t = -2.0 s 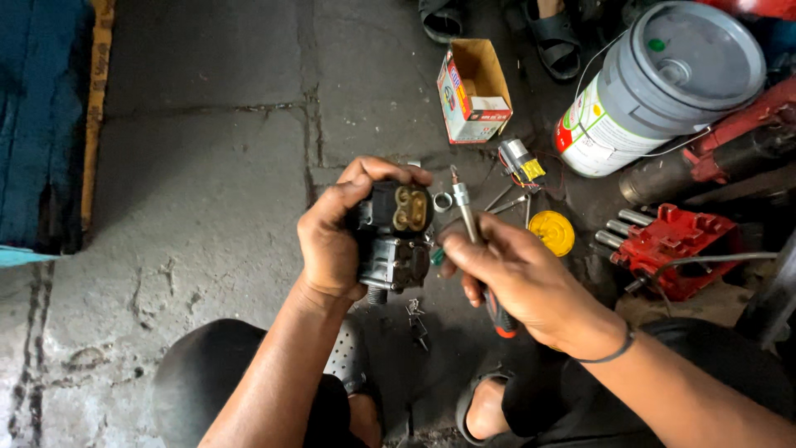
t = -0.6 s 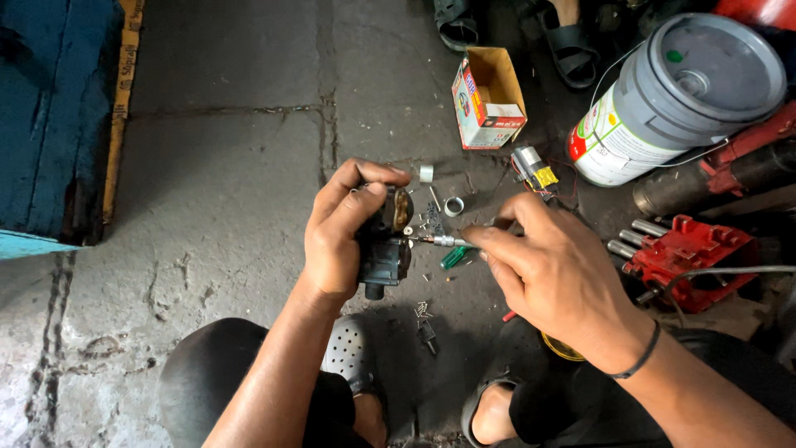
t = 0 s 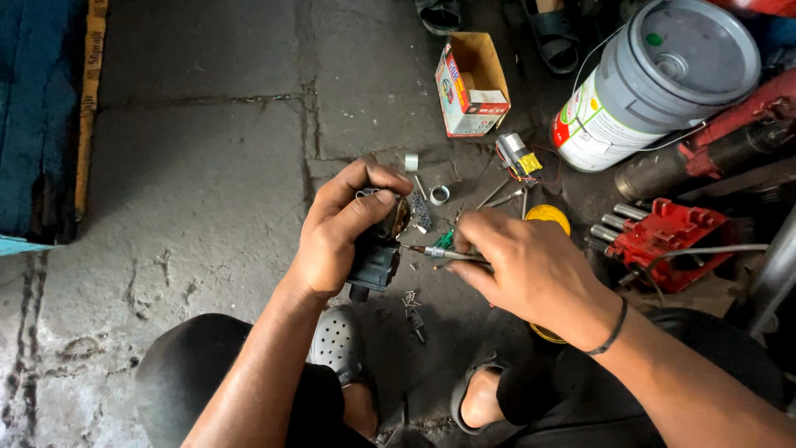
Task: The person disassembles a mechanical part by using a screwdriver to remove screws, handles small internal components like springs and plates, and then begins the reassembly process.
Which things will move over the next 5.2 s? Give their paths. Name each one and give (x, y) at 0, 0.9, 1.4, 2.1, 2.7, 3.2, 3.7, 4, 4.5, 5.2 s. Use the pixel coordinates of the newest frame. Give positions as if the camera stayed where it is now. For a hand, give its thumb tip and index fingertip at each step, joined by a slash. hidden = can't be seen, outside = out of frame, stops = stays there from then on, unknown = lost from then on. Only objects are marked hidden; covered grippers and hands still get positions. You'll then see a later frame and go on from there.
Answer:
black mechanical valve assembly: (377, 244) (378, 248) (383, 255) (388, 252) (378, 246) (323, 205) (307, 191) (305, 185) (306, 181) (309, 178)
red and black screwdriver: (490, 260) (486, 261) (486, 270) (497, 269) (486, 266) (508, 192) (474, 190) (450, 222) (444, 230) (435, 247)
left hand: (385, 198)/(403, 190) (387, 200)/(404, 197) (398, 206)/(410, 203) (402, 204)/(415, 205) (367, 188)/(390, 189) (317, 157)/(326, 167) (302, 140)/(300, 131) (311, 147)/(301, 131) (328, 158)/(303, 134) (337, 175)/(308, 128)
right hand: (453, 269)/(469, 238) (439, 273)/(455, 243) (432, 277)/(447, 250) (434, 274)/(452, 254) (452, 263)/(448, 255) (500, 179)/(484, 181) (481, 218)/(482, 170) (459, 245)/(475, 213) (454, 251)/(469, 218) (440, 261)/(444, 250)

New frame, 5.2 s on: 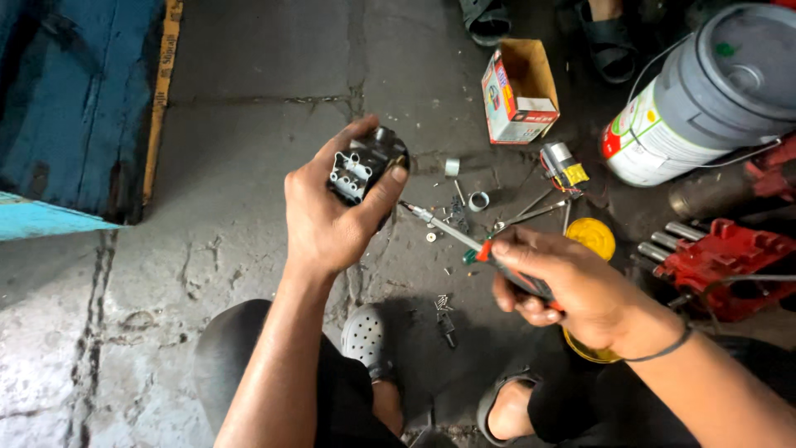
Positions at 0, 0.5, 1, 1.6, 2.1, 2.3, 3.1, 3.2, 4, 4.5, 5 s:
black mechanical valve assembly: (368, 174) (365, 170) (374, 172) (385, 183) (389, 177) (396, 183) (395, 189) (398, 191) (383, 180) (372, 186) (374, 180)
red and black screwdriver: (484, 251) (484, 232) (481, 240) (488, 251) (484, 257) (490, 254) (486, 267) (484, 273) (482, 258) (477, 250) (470, 258)
left hand: (396, 173)/(371, 125) (395, 165)/(366, 114) (400, 175)/(380, 137) (410, 177)/(386, 147) (414, 184)/(395, 144) (420, 184)/(398, 156) (417, 190)/(406, 159) (419, 197)/(410, 161) (410, 175)/(395, 150) (397, 169)/(379, 156) (399, 173)/(383, 150)
right hand: (489, 266)/(493, 256) (493, 252)/(501, 234) (490, 258)/(502, 238) (500, 274)/(511, 246) (505, 267)/(493, 257) (503, 278)/(502, 246) (486, 273)/(489, 265) (489, 274)/(488, 265) (478, 267)/(480, 246) (489, 277)/(482, 248) (484, 264)/(480, 255)

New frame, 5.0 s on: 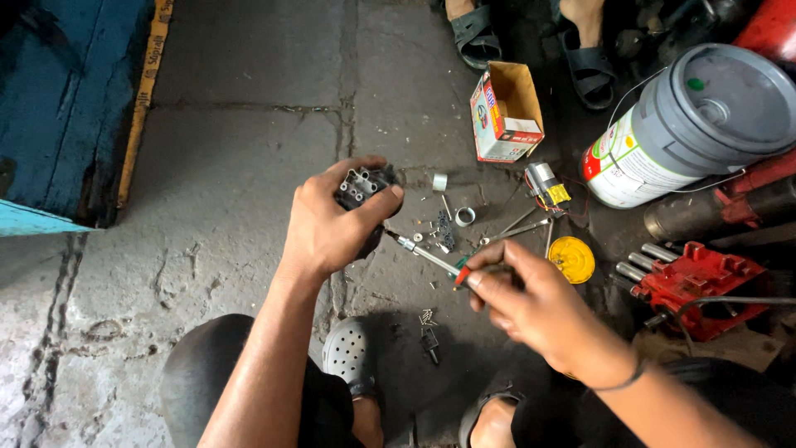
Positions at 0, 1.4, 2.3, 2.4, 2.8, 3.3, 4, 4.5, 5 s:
red and black screwdriver: (460, 275) (461, 269) (468, 272) (468, 268) (474, 277) (472, 264) (462, 281) (464, 267) (465, 256)
left hand: (392, 191)/(376, 168) (399, 192)/(378, 168) (402, 186)/(381, 162) (396, 189)/(374, 172) (408, 199)/(390, 165) (406, 190)/(383, 166) (406, 200)/(388, 164) (403, 194)/(382, 165) (398, 188)/(375, 161)
right hand: (474, 282)/(469, 273) (466, 284)/(457, 271) (480, 289)/(475, 282) (473, 289)/(475, 260) (482, 269)/(478, 270) (471, 281)/(478, 255) (459, 284)/(440, 289) (466, 283)/(470, 258) (469, 273)/(476, 252)

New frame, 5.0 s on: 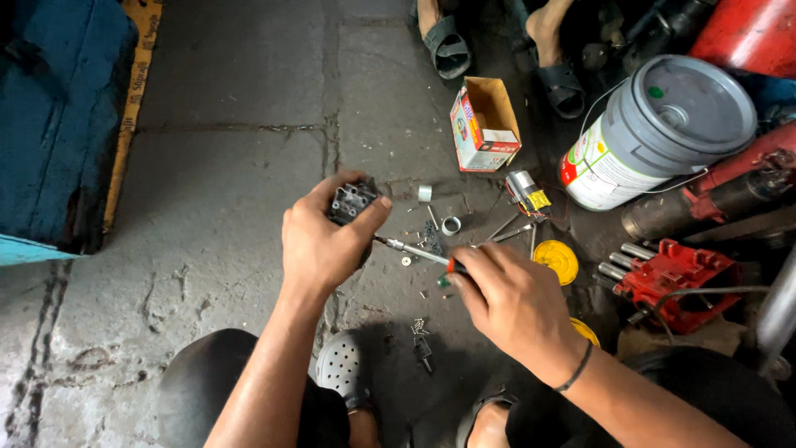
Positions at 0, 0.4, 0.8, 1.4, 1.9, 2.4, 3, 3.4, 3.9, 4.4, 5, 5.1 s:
black mechanical valve assembly: (354, 210) (360, 208) (368, 214) (371, 215) (377, 214) (381, 215) (380, 216) (380, 217) (377, 220) (376, 212) (317, 199) (327, 199)
red and black screwdriver: (450, 264) (450, 280) (457, 278) (462, 272) (461, 276) (460, 283) (456, 292) (455, 294) (453, 299) (451, 298) (435, 301) (442, 310)
left hand: (383, 201)/(360, 176) (387, 208)/(368, 174) (394, 218)/(377, 183) (397, 208)/(375, 187) (401, 212)/(384, 180) (403, 218)/(388, 183) (404, 223)/(391, 183) (406, 226)/(393, 185) (402, 229)/(391, 188) (401, 227)/(391, 180) (272, 152)/(300, 162) (274, 154)/(305, 162)
right hand: (455, 281)/(460, 260) (455, 293)/(448, 293) (455, 292)/(458, 282) (447, 277)/(474, 272) (449, 278)/(472, 282) (448, 279)/(467, 295) (448, 283)/(470, 313) (447, 281)/(468, 325) (445, 286)/(473, 329) (445, 280)/(473, 320) (430, 309)/(435, 307) (436, 315)/(436, 312)

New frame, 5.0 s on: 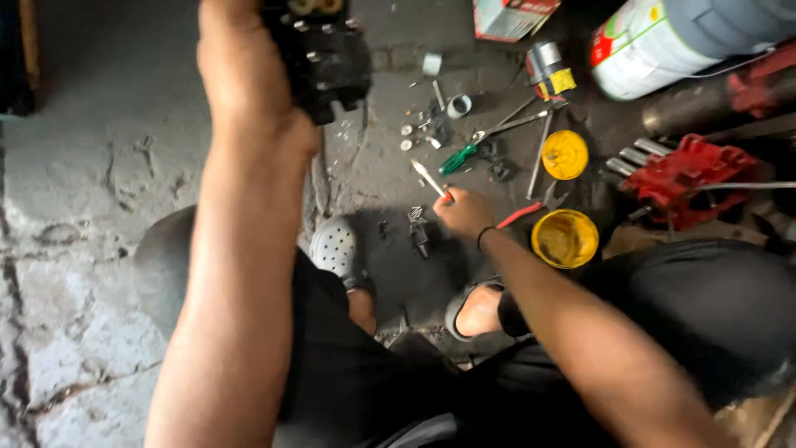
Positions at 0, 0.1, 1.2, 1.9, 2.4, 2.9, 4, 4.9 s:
black mechanical valve assembly: (321, 50) (333, 52) (370, 32) (374, 26) (378, 28) (376, 47) (408, 47) (436, 90)
red and black screwdriver: (445, 197) (450, 206) (435, 190) hidden hidden (444, 215) (565, 81) (531, 136)
left hand: outside outside outside outside outside outside outside (395, 15)/(448, 27)
right hand: (439, 206)/(444, 203) (443, 212)/(444, 209) (424, 194)/(436, 192) (422, 196)/(437, 194) (427, 195)/(439, 193) (437, 214)/(447, 221) (532, 121)/(515, 113) (519, 161)/(495, 159)

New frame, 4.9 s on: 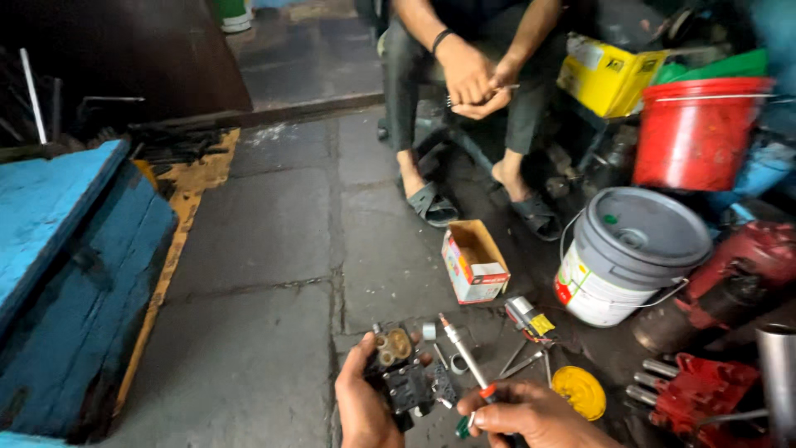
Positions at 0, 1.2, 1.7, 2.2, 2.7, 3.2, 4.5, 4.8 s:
black mechanical valve assembly: (400, 373) hidden hidden (373, 349) (391, 379) (396, 362) (389, 366) (334, 346)
red and black screwdriver: (486, 391) hidden hidden (444, 356) (469, 402) (470, 378) (451, 388) (477, 377)

